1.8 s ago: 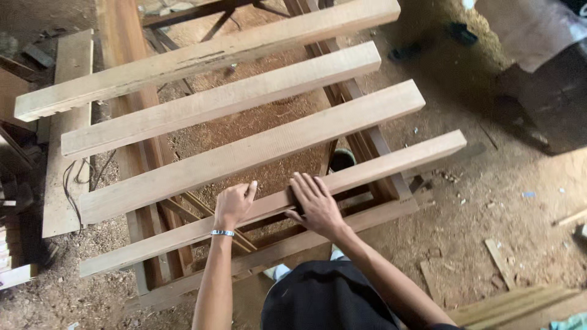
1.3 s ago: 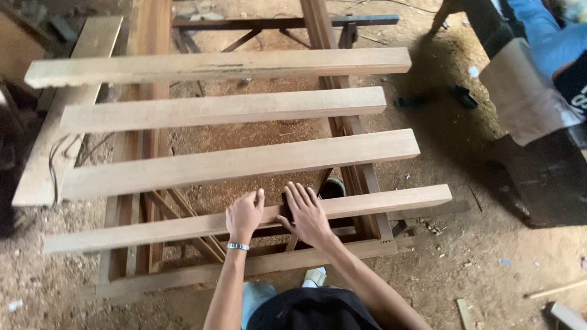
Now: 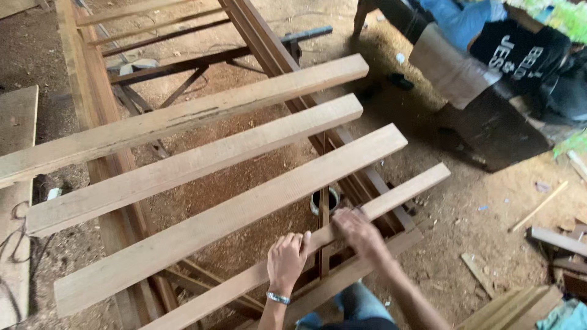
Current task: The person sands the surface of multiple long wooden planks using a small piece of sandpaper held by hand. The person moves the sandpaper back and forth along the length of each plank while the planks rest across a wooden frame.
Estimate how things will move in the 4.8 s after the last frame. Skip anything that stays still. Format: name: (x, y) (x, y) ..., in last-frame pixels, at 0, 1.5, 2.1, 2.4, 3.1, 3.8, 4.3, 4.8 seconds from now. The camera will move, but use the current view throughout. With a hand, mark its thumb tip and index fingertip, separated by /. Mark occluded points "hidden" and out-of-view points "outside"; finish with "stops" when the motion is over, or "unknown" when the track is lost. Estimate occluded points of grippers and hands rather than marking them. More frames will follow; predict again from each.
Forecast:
small dark sandpaper piece: (347, 223) (398, 184) (413, 183) (441, 160) (425, 176) (446, 163) (377, 203) (382, 201)
narrow pale wooden plank: (298, 249) (335, 238) (337, 237) (329, 244) (332, 239) (325, 247) (317, 255) (317, 255)
left hand: (308, 234)/(301, 242) (287, 225)/(294, 240) (289, 223)/(294, 239) (278, 231)/(287, 246) (281, 228)/(289, 243) (279, 232)/(287, 244) (289, 229)/(291, 228) (402, 197)/(379, 187)
right hand: (355, 226)/(337, 214) (397, 183)/(385, 178) (412, 185)/(401, 182) (428, 161)/(421, 158) (420, 184)/(407, 178) (446, 166)/(425, 162) (372, 215)/(362, 197) (410, 219)/(401, 205)

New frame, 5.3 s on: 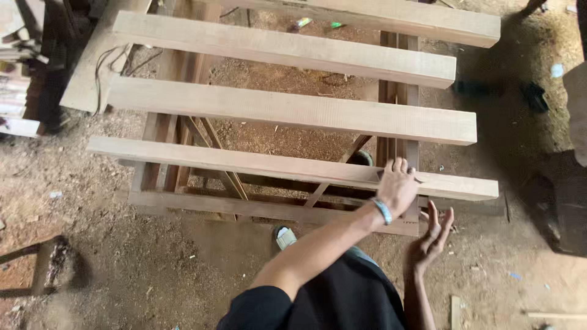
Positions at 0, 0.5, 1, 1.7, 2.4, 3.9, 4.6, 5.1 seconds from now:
small dark sandpaper piece: (400, 176) (398, 157) (386, 153) (385, 164) (383, 161) (320, 176) (260, 179) (293, 179)
narrow pale wooden plank: (289, 168) (289, 168) (289, 168) (316, 159) (316, 159) (324, 178) (296, 175) (290, 178)
left hand: (411, 183)/(405, 175) (398, 168)/(411, 154) (396, 165)/(398, 143) (414, 173)/(397, 148) (407, 174)/(403, 155) (340, 193)/(336, 176) (282, 188)/(281, 174) (304, 193)/(311, 183)
right hand: (433, 224)/(435, 205) (413, 210)/(425, 193) (473, 191)/(478, 176) (433, 136)/(425, 135) (418, 132)/(413, 143) (400, 143)/(393, 142) (344, 149)/(350, 153) (352, 151)/(355, 152)

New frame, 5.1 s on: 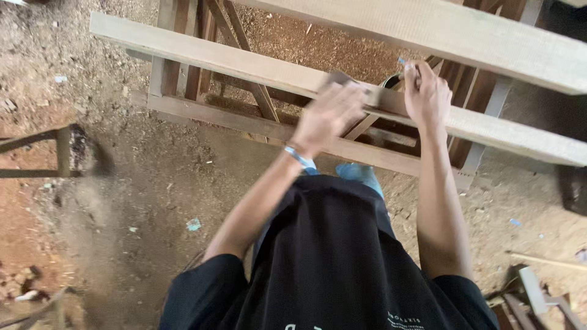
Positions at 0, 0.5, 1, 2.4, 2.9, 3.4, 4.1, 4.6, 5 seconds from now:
small dark sandpaper piece: (344, 89) (303, 65) (304, 93) (214, 74) (284, 87) (205, 59) (211, 53) (179, 64) (185, 58)
narrow pale wooden plank: (335, 88) (357, 97) (363, 116) (307, 91) (310, 90) (306, 87) (317, 80) (319, 96) (314, 87)
left hand: (354, 107)/(367, 96) (322, 75)/(319, 59) (320, 99)/(319, 83) (231, 85)/(237, 75) (302, 106)/(302, 89) (233, 59)/(234, 55) (238, 57)/(240, 54) (199, 72)/(201, 67) (205, 66)/(212, 56)
right hand: (413, 65)/(411, 68) (395, 66)/(395, 81) (385, 93)/(386, 103) (326, 73)/(340, 91) (327, 65)/(339, 91) (320, 65)/(331, 88) (322, 65)/(333, 88) (327, 72)/(337, 98) (350, 73)/(363, 100)

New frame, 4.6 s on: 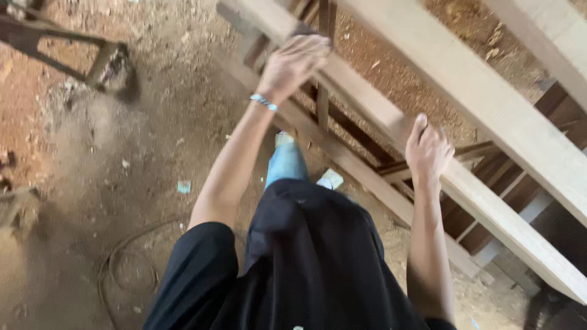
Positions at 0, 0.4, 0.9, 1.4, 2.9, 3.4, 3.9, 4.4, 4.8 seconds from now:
small dark sandpaper piece: (310, 41) (311, 38) outside outside (260, 28) (264, 53) (261, 59) (249, 20) (239, 34)
narrow pale wooden plank: (404, 133) (399, 122) (385, 120) (379, 137) (367, 130) (359, 123) (361, 143) (376, 135) (367, 140)
left hand: (322, 57)/(325, 53) (324, 54)/(334, 48) outside outside (251, 37)/(264, 29) (267, 75)/(279, 53) (275, 69)/(279, 56) (245, 30)/(265, 20) (249, 59)/(251, 37)
right hand: (425, 116)/(419, 143) (442, 128)/(438, 158) (439, 137)/(438, 145) (428, 151)/(425, 164) (413, 148)/(415, 155) (406, 136)/(406, 136) (396, 136)/(398, 141) (414, 140)/(418, 148) (410, 147)/(407, 156)

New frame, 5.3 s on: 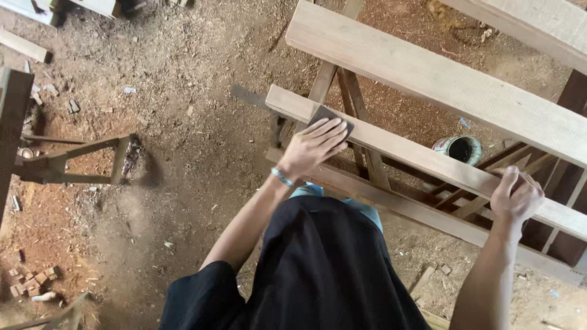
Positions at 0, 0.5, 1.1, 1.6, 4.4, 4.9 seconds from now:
small dark sandpaper piece: (331, 126) (337, 120) (356, 123) (329, 117) (483, 194) (307, 126)
left hand: (334, 136)/(343, 130) (340, 126)/(351, 116) (361, 134)/(364, 121) (321, 136)/(345, 124) (467, 199)/(497, 205) (305, 140)/(319, 131)
right hand: (517, 173)/(500, 174) (507, 175)/(491, 177) (501, 175)/(497, 177) (489, 178)/(488, 177) unknown

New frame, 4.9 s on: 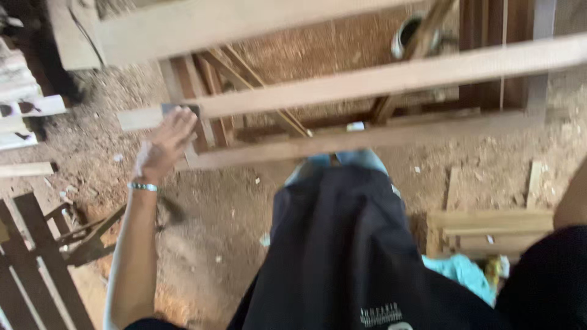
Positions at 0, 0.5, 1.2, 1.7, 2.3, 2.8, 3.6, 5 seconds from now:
small dark sandpaper piece: (181, 117) (255, 97) (474, 51) (401, 61) (256, 111) (342, 90) (501, 53) (386, 40)
narrow pale wooden plank: hidden (362, 83) (421, 66) (391, 59) (321, 91) (312, 97) (389, 77) (349, 74)
left hand: (194, 128)/(195, 113) (255, 119)/(274, 102) (467, 72)/(496, 54) (387, 82)/(414, 71) (256, 121)/(276, 111) (337, 114)/(359, 91) (491, 76)/(525, 57) (374, 34)/(373, 26)

